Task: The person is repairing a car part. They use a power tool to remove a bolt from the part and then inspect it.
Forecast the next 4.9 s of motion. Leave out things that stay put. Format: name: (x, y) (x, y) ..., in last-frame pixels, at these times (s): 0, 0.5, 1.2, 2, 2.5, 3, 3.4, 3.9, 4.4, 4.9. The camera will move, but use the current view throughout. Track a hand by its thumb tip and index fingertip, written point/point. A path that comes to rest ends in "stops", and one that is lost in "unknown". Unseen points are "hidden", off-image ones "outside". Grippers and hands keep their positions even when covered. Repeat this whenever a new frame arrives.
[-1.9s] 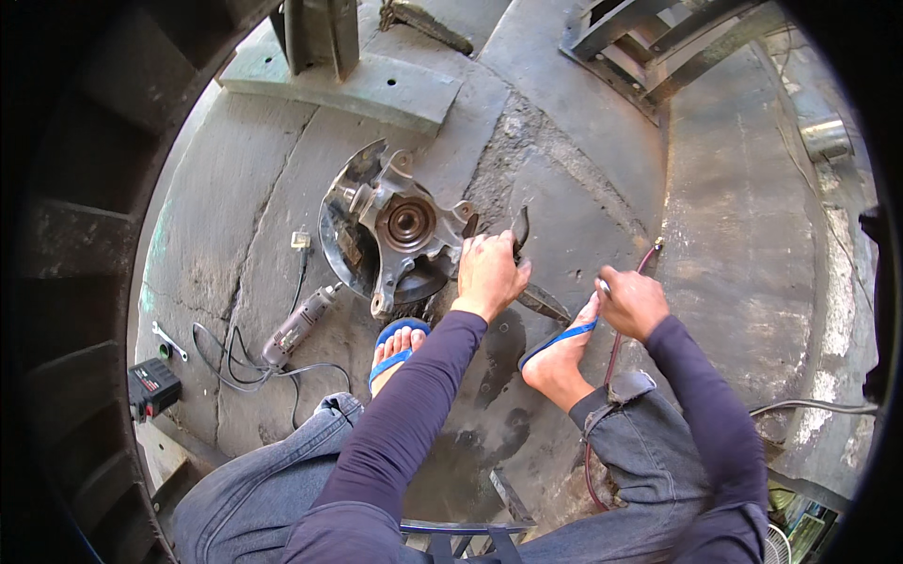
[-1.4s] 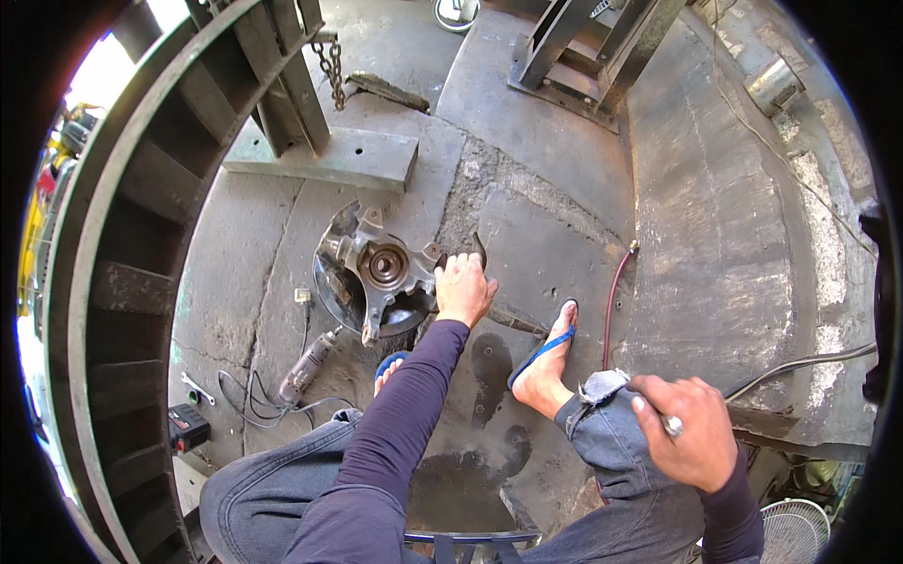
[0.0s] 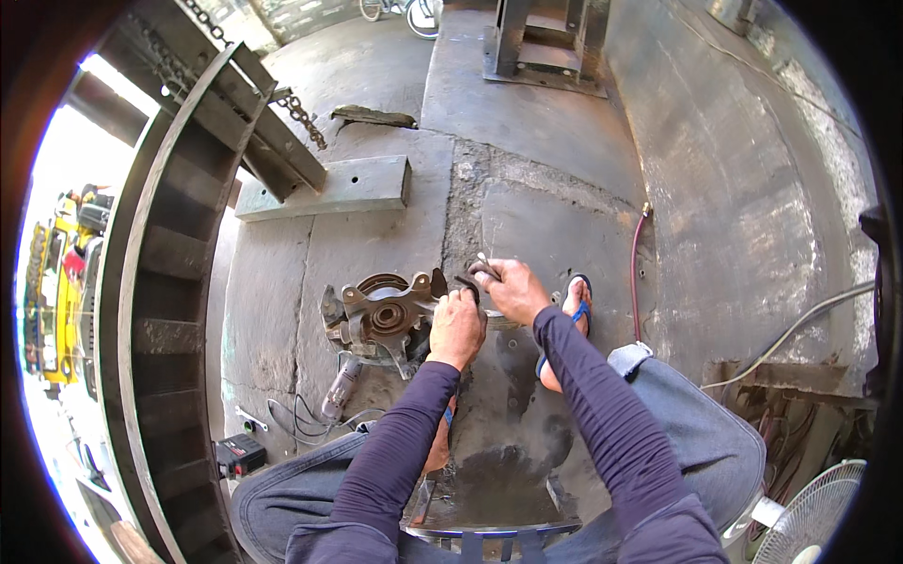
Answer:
silver ring wrench: (484, 261) (629, 424) (642, 413) (639, 415) (636, 419) (633, 419) (631, 420) (633, 421) (634, 419) (638, 415)
right hand: (480, 275)/(479, 271) (642, 423)/(632, 407) (657, 417)/(654, 396) (657, 418)/(651, 397) (655, 420)/(650, 401) (652, 422)/(649, 405) (651, 425)/(643, 401) (651, 425)/(643, 400) (651, 425)/(645, 400) (657, 418)/(655, 402)

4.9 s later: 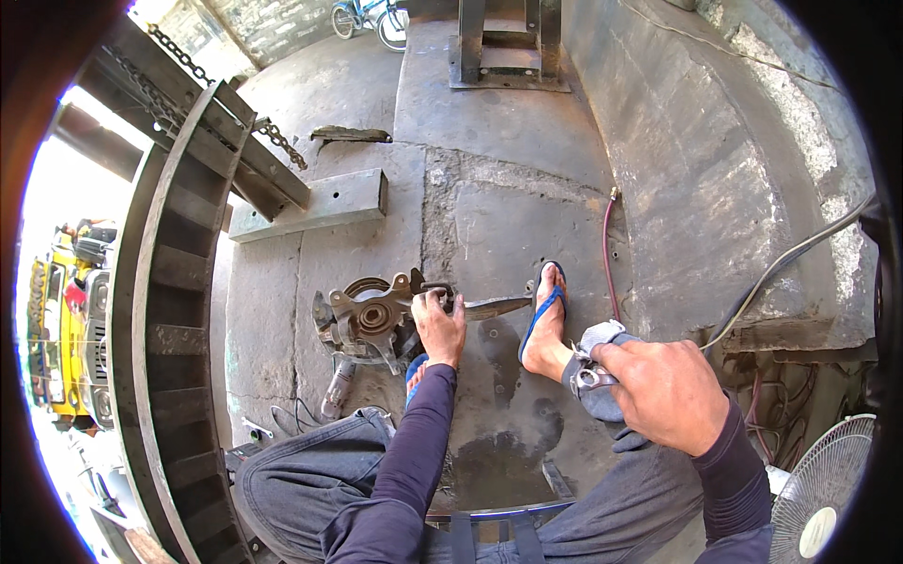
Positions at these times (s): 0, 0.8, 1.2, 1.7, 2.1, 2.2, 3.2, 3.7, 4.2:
steering knuckle with hub and brake disc: (375, 317) (375, 317) (375, 317) (375, 317) (375, 317) (375, 317) (407, 310) (356, 341) (356, 341)
brake hose with metal bracket: (444, 290) (439, 286) (433, 280) (436, 277) (430, 270) (430, 270) (421, 197) (418, 178) (526, 467)
silver ring wrench: (597, 378) (596, 378) (590, 385) (583, 382) (523, 301) (494, 278) (455, 314) (494, 273) (643, 514)
left hand: (458, 296)/(443, 297) (454, 290)/(443, 299) (449, 290)/(432, 288) (448, 287)/(441, 290) (440, 272)/(440, 276) (441, 268)/(442, 272) (423, 198)/(428, 195) (393, 178)/(418, 138) (476, 474)/(534, 330)
right hand: (616, 380)/(613, 365) (614, 386)/(610, 365) (614, 384)/(610, 370) (610, 380)/(602, 364) (546, 313)/(548, 308) (509, 297)/(505, 291) (458, 329)/(468, 323) (490, 281)/(492, 279) (595, 519)/(638, 446)

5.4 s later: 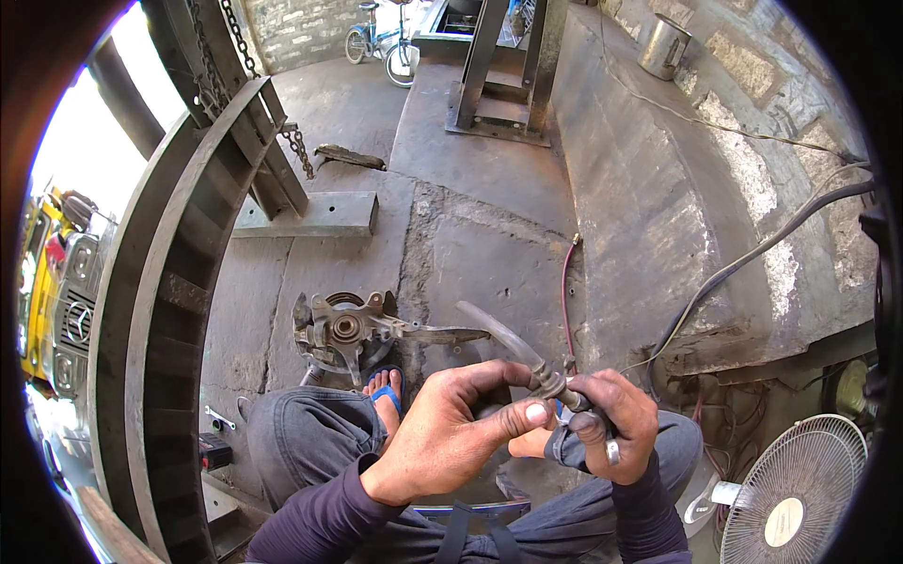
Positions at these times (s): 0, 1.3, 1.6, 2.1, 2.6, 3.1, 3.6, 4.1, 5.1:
brake hose with metal bracket: (546, 381) (544, 388) (544, 400) (548, 401) (545, 399) (543, 398) (531, 397) (519, 397) (504, 379)
silver ring wrench: (611, 448) (604, 432) (603, 431) (594, 434) (589, 438) (586, 436) (577, 442) (577, 455) (584, 382)
left hand: (550, 413)/(539, 391) (541, 424)/(537, 388) (532, 423)/(537, 385) (532, 422)/(547, 379) (533, 426)/(544, 379) (532, 426)/(542, 380) (529, 408)/(533, 384) (503, 361)/(522, 389) (472, 339)/(499, 365)
right hand: (557, 418)/(573, 382) (552, 424)/(557, 401) (541, 430)/(548, 403) (533, 435)/(540, 405) (529, 439)/(535, 408) (528, 440)/(535, 409) (529, 437)/(542, 409) (526, 450)/(542, 421) (557, 380)/(525, 400)

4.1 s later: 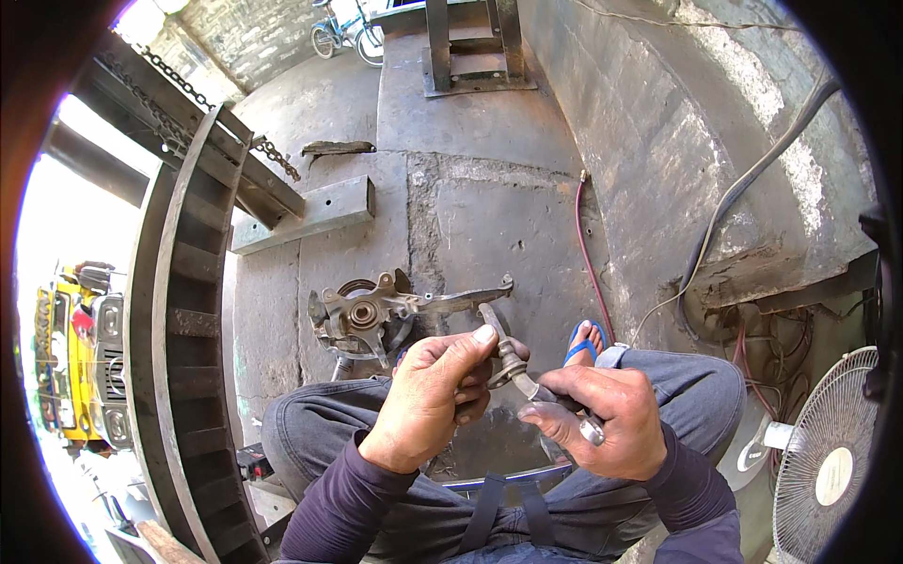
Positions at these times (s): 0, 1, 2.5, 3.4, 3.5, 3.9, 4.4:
brake hose with metal bracket: (511, 364) (495, 345) (514, 354) (550, 384) (547, 387) (530, 390) (534, 415)
silver ring wrench: (587, 424) (590, 336) (606, 334) (644, 377) (647, 373) (682, 361) (612, 440)
left hand: (485, 326)/(516, 354) (451, 307)/(486, 330) (534, 382)/(529, 362) (538, 414)/(539, 375) (542, 419)/(545, 380) (550, 419)/(538, 385) (529, 395)/(542, 400)
right hand: (526, 423)/(543, 388) (557, 338)/(527, 364) (556, 347)/(535, 335) (570, 397)/(555, 367) (583, 390)/(565, 366) (596, 367)/(610, 305) (557, 419)/(559, 391)

